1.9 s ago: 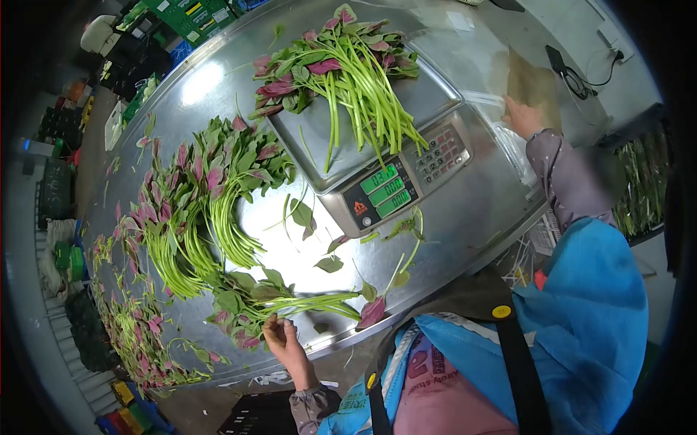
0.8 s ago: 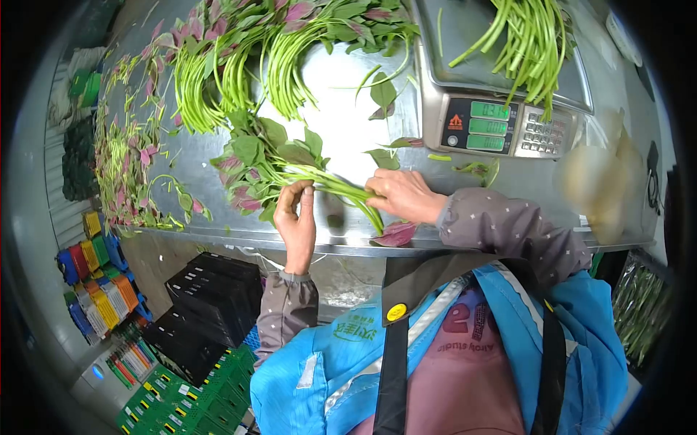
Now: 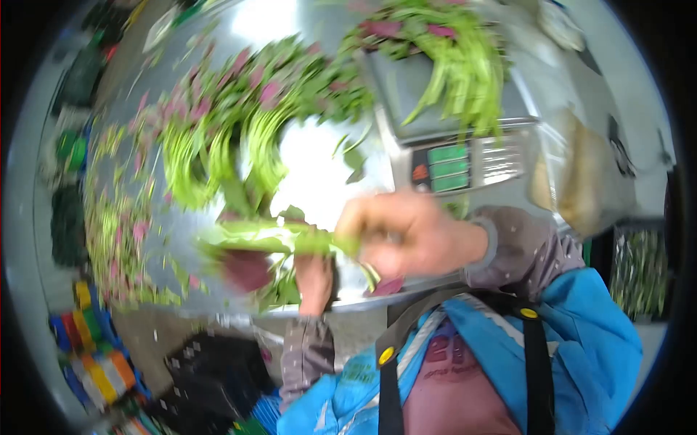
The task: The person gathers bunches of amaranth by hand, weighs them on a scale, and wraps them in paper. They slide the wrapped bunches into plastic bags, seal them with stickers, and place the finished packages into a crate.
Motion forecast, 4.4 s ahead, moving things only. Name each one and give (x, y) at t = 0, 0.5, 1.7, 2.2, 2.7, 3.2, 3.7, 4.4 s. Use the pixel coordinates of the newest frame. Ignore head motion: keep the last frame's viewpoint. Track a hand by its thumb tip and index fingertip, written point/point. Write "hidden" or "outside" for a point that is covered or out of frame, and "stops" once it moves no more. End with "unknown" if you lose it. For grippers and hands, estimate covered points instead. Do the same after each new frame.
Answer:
bunch of red-green amaranth: (452, 54) (452, 54) (604, 136) (596, 159) (608, 191) (594, 243) (583, 232) (594, 220)
translucent brown wrapping sheet: (577, 174) (577, 174) (577, 174) (577, 174) (584, 207) (577, 237) (568, 221) (582, 220)
left hand: (331, 253)/(324, 233) (335, 170)/(323, 149) (604, 158)/(599, 147) (576, 173)/(569, 154) (583, 160)/(581, 158) (592, 224)/(597, 218) (577, 244)/(579, 236) (547, 126)/(553, 123)
right hand: (360, 251)/(358, 246) (514, 83)/(522, 87) (600, 166)/(603, 157) (609, 197)/(610, 190) (602, 233)/(605, 230) (590, 226)/(575, 228) (575, 265)/(578, 226) (594, 267)/(599, 238)

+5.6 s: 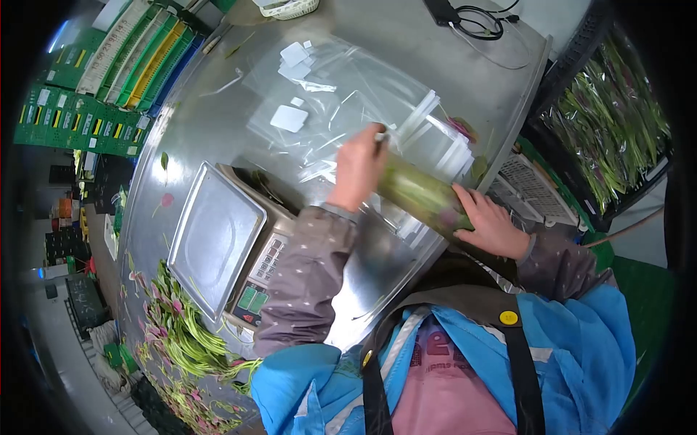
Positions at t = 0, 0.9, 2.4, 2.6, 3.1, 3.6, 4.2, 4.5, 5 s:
bunch of red-green amaranth: (430, 201) (444, 207) (410, 208) (405, 207) (349, 144) (328, 220) (389, 203) (379, 211) (377, 192)
translucent brown wrapping sheet: (427, 199) (449, 217) (401, 212) (394, 207) (349, 152) (340, 235) (365, 263) (379, 63) outside
clear plastic bag with blue label: (327, 136) (336, 141) (352, 160) (380, 178) (356, 165) (315, 213) (389, 203) (383, 185) (376, 182)
thin white adhesive backing strip: hidden hidden hidden hidden hidden (226, 130) (382, 117) (373, 80) (383, 30)
left hand: (385, 140)/(383, 130) (410, 165)/(424, 152) (374, 223)/(374, 218) (380, 260)/(375, 251) (296, 226)/(301, 217) (213, 173)/(235, 153) (309, 158)/(345, 153) (341, 182)/(355, 178) (258, 127)/(305, 102)
right hand: (463, 235)/(461, 185) (450, 223)/(440, 179) (421, 213)/(427, 206) (447, 253)/(449, 246) (502, 149)/(496, 180) (320, 17)/(365, 64) (371, 207)/(377, 188) unknown

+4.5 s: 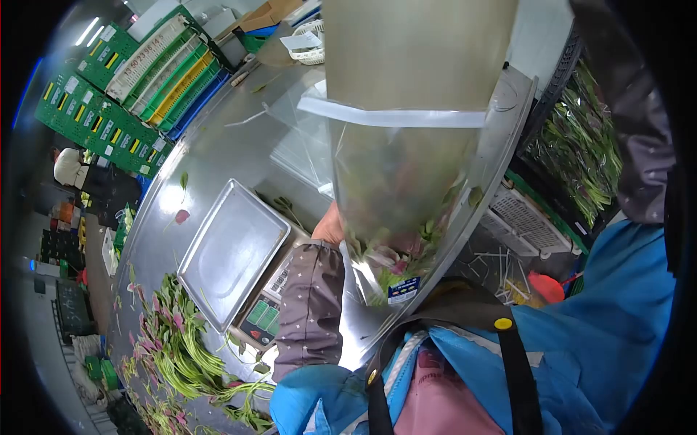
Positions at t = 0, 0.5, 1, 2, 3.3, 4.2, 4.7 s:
bunch of red-green amaranth: (394, 223) (402, 187) (371, 148) (362, 217) (364, 213) (343, 197) (369, 245)
clear plastic bag with blue label: (397, 201) (402, 177) (376, 162) (363, 225) (367, 218) (343, 200) (369, 249)
thin white adhesive backing strip: (392, 115) (408, 73) (379, 230) hidden (450, 234) (510, 149) hidden
left hand: (363, 196)/(373, 197) (319, 129)/(350, 121) (307, 211)/(308, 194) (354, 294)/(372, 293) (339, 265)/(364, 276) (254, 254)/(289, 230) (346, 289)/(334, 282)
right hand: (448, 12)/(436, 6) (468, 124)/(454, 110) (462, 175)/(454, 166) (366, 307)/(368, 300) (430, 231)/(429, 228) (432, 152)/(424, 173) (486, 249)/(488, 241)

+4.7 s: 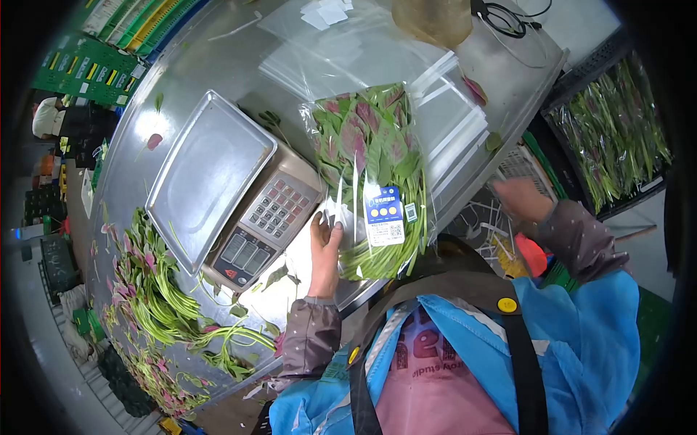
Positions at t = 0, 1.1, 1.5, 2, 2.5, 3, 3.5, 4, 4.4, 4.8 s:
bunch of red-green amaranth: (370, 174) (634, 171) hidden hidden hidden hidden hidden hidden hidden hidden
clear plastic bag with blue label: (370, 179) (632, 174) hidden hidden hidden hidden hidden hidden hidden hidden
left hand: (338, 224)/(324, 214) (456, 218)/(449, 170) (517, 168)/(513, 157) (557, 155)/(550, 149) (541, 174)/(539, 165) (507, 187)/(506, 177) (510, 186)/(509, 177) (511, 190)/(511, 180) stops
right hand: (499, 203)/(502, 195) (576, 185)/(576, 161) unknown

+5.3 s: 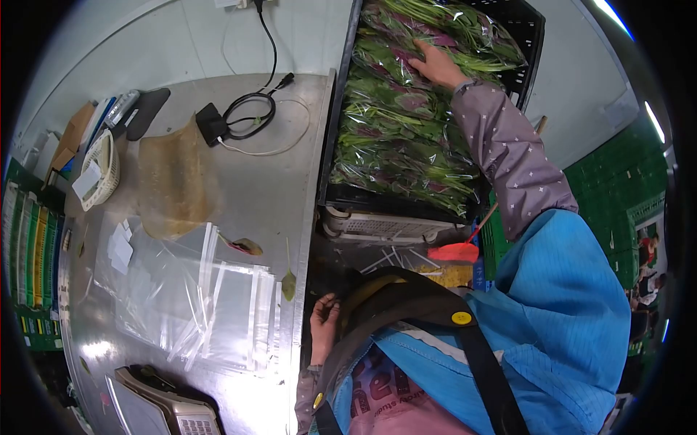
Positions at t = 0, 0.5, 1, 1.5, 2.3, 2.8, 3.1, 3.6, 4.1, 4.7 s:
translucent brown wrapping sheet: (178, 183) (178, 183) (180, 179) (180, 239) (186, 266) stops
left hand: (337, 306)/(334, 296) (328, 321)/(323, 310) (308, 348)/(298, 337) (263, 424)/(257, 419) outside outside unknown
right hand: (411, 62)/(415, 41) (387, 59)/(394, 48) (205, 188)/(210, 185) (231, 218)/(222, 214) outside outside outside outside outside unknown

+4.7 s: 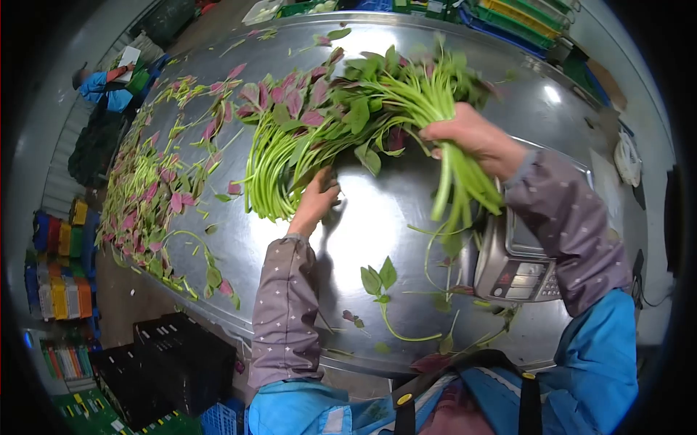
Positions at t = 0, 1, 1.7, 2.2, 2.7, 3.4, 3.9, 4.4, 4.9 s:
translucent brown wrapping sheet: (607, 268) (607, 268) (602, 267) (599, 265) (588, 281) (561, 318) stops
bunch of long-stemmed amaranth: (430, 109) (560, 177) (558, 186) (558, 186) (558, 186) (572, 176) (657, 249) (594, 281) (592, 283)
loose purple amaranth leaf: (431, 362) (431, 362) (465, 342) (495, 311) (495, 311) hidden hidden hidden hidden
left hand: (338, 188)/(330, 168) (379, 284)/(379, 268) (481, 353)/(483, 332) (371, 328)/(369, 325) (417, 274)/(433, 250) (577, 184)/(576, 192) (655, 273)/(653, 269) (590, 311)/(584, 302) (577, 286)/(573, 281)
right hand: (421, 132)/(424, 128) (580, 207)/(571, 206) (590, 322)/(606, 301) (603, 311)/(610, 292) (607, 281)/(614, 263) (590, 196)/(586, 200) (659, 279)/(658, 276) (602, 308)/(601, 302) (615, 300)/(616, 300)

